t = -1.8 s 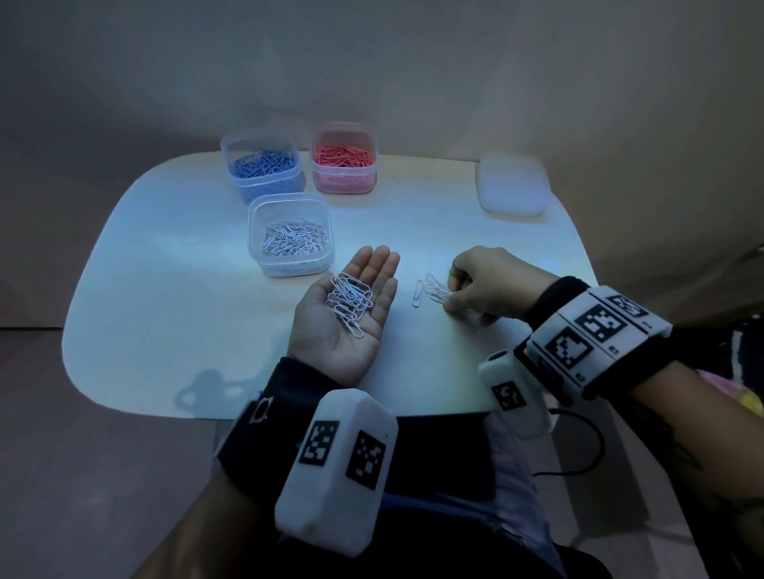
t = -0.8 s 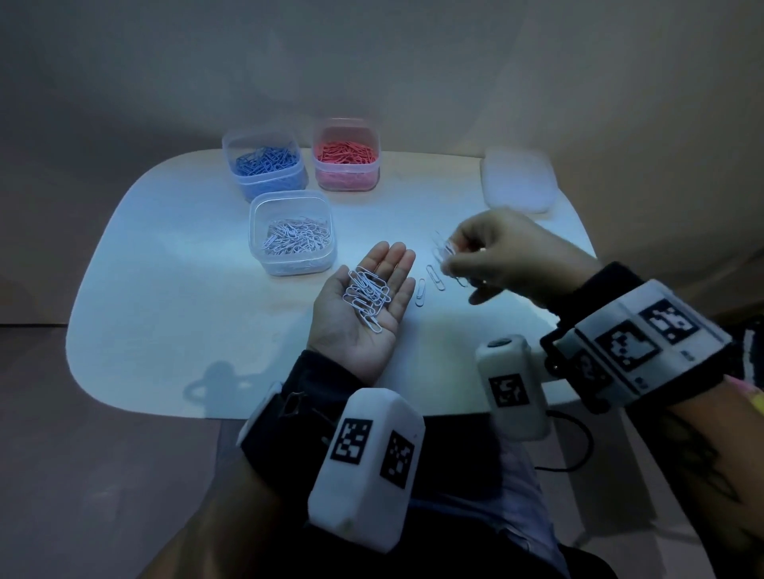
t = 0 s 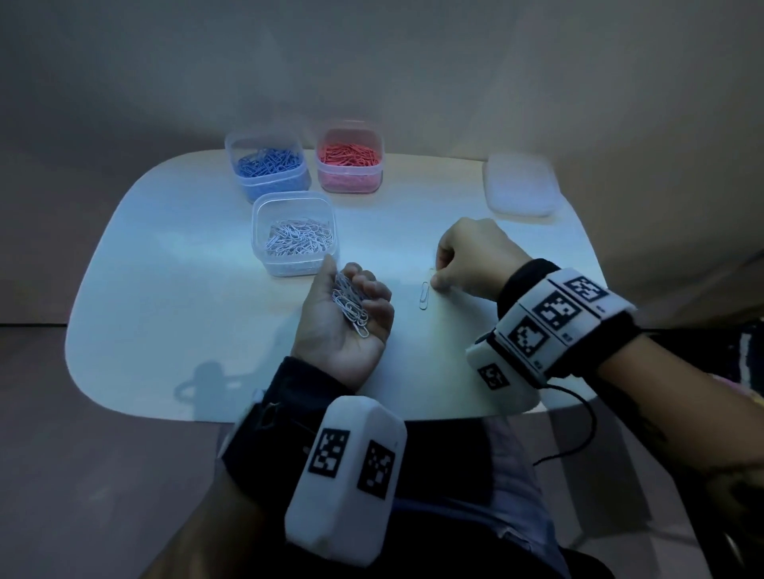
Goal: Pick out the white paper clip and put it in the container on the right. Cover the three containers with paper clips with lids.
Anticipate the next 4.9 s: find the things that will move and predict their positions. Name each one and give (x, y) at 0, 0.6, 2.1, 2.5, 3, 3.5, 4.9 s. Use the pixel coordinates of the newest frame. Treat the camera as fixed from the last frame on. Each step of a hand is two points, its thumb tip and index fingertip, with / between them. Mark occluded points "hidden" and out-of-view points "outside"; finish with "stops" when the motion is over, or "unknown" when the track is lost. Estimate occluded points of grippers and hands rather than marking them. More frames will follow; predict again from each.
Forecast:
clear container of white paper clips: (295, 235) (295, 235) (295, 235) (295, 235) (364, 234) (432, 178) (449, 169)
translucent plastic lid: (522, 184) (522, 184) (522, 184) (522, 184) (522, 184) (522, 184) (548, 124)
left hand: (335, 254)/(349, 276) (351, 258)/(376, 248) (285, 102)/(285, 148) (308, 181)/(286, 187) (328, 232)/(326, 220) (413, 179)/(402, 173) (428, 176)/(427, 185)
right hand: (433, 277)/(439, 273) (438, 284)/(432, 291) (326, 225)/(320, 230) (337, 230)/(333, 238) (438, 159)/(451, 163) (436, 198)/(449, 179) (566, 117)/(564, 131)

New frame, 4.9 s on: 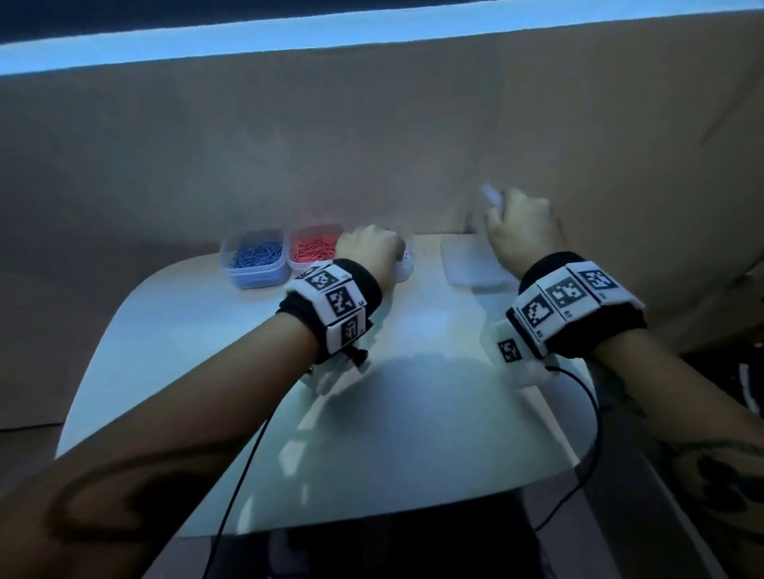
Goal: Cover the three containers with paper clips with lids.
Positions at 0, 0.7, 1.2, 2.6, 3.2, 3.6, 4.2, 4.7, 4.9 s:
clear container of white paper clips: (400, 258) (392, 239) (386, 263) (390, 278) (392, 286) (393, 297) (382, 250) (396, 256) (396, 256)
clear container of red paper clips: (315, 248) (315, 248) (315, 248) (315, 248) (315, 248) (315, 248) (331, 252) (345, 284) (345, 290)
translucent plastic lid: (492, 199) (437, 232) (432, 247) (396, 267) (395, 276) (395, 289) (382, 238) (395, 243) (395, 243)
translucent plastic lid: (474, 259) (474, 259) (474, 259) (474, 259) (474, 259) (474, 259) (474, 259) (474, 259) (459, 252)
left hand: (386, 262)/(387, 269) (397, 290)/(420, 278) (394, 314)/(421, 308) (390, 208)/(413, 247) (390, 226)/(385, 218) (396, 254)/(378, 232) (348, 272)/(341, 266) (343, 325)/(337, 234) (342, 328)/(324, 247)
right hand: (499, 199)/(502, 208) (453, 231)/(424, 238) (447, 239)/(416, 234) (410, 248)/(413, 233) (418, 224)/(395, 243) (410, 240)/(400, 262) (392, 223)/(414, 223) (439, 281)/(476, 252) (453, 267)/(479, 244)

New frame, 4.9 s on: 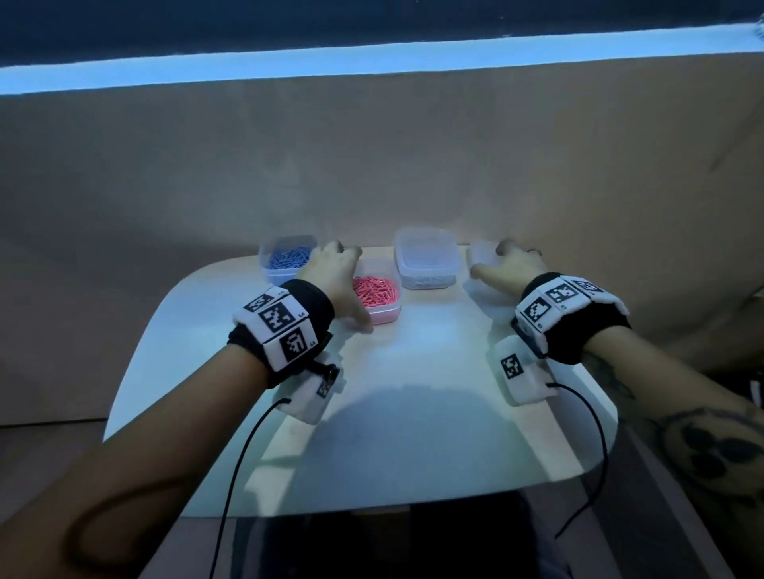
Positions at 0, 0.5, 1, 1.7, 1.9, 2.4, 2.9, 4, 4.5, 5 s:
clear container of red paper clips: (374, 294) (362, 307) (386, 305) (394, 234) (400, 237) (382, 250) (392, 279) (358, 263) stops
clear container of blue paper clips: (289, 259) (289, 259) (289, 259) (289, 259) (289, 259) (289, 259) (289, 259) (307, 271) (312, 272) (304, 267)
translucent plastic lid: (487, 259) (514, 249) (437, 268) (394, 225) (400, 229) (380, 242) (390, 272) (363, 251) stops
translucent plastic lid: hidden (489, 275) hidden hidden hidden hidden hidden hidden (487, 278) (500, 227)
left hand: (372, 328)/(356, 253) (372, 340)/(339, 273) (402, 344)/(361, 236) (419, 254)/(337, 163) (369, 208)/(385, 224) (347, 227)/(361, 238) (369, 231)/(383, 252) (292, 285)/(303, 280) (313, 313)/(301, 235) (307, 305)/(287, 203)
right hand: (477, 275)/(500, 255) (523, 213)/(509, 234) (450, 252)/(453, 240) (406, 221)/(406, 209) (402, 224)/(411, 208) (374, 202)/(371, 205) (388, 233)/(379, 245) (404, 234)/(406, 196) (466, 312)/(491, 271) (518, 193)/(517, 217)

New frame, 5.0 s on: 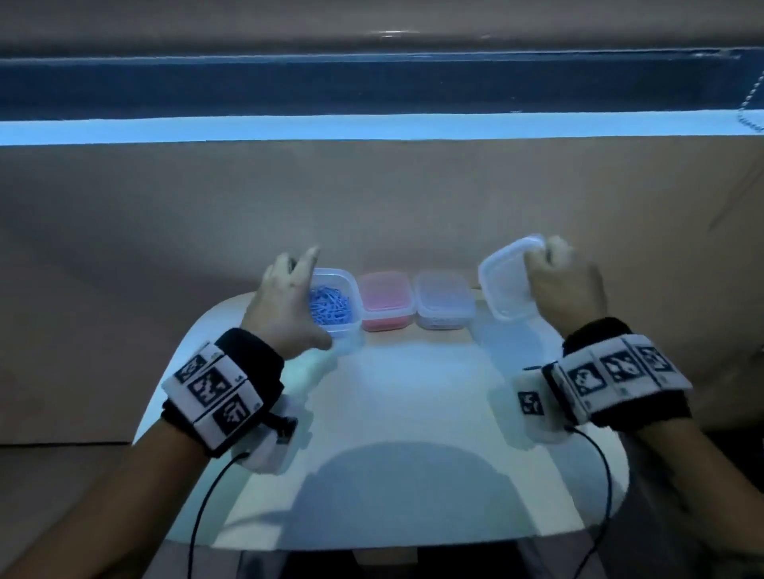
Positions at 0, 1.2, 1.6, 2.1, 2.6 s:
clear container of blue paper clips: (328, 304) (341, 302) (316, 313) (321, 289) (324, 295)
translucent plastic lid: (513, 278) (347, 297) (319, 307) (321, 279) (324, 285)
left hand: (330, 341)/(318, 246) (327, 237)/(338, 268) (307, 269)/(324, 293) (333, 323)/(336, 267) (310, 316)/(339, 272)
right hand: (529, 248)/(528, 270) (354, 275)/(357, 272) (305, 337)/(323, 264) (314, 279)/(344, 266) (437, 301)/(445, 293)

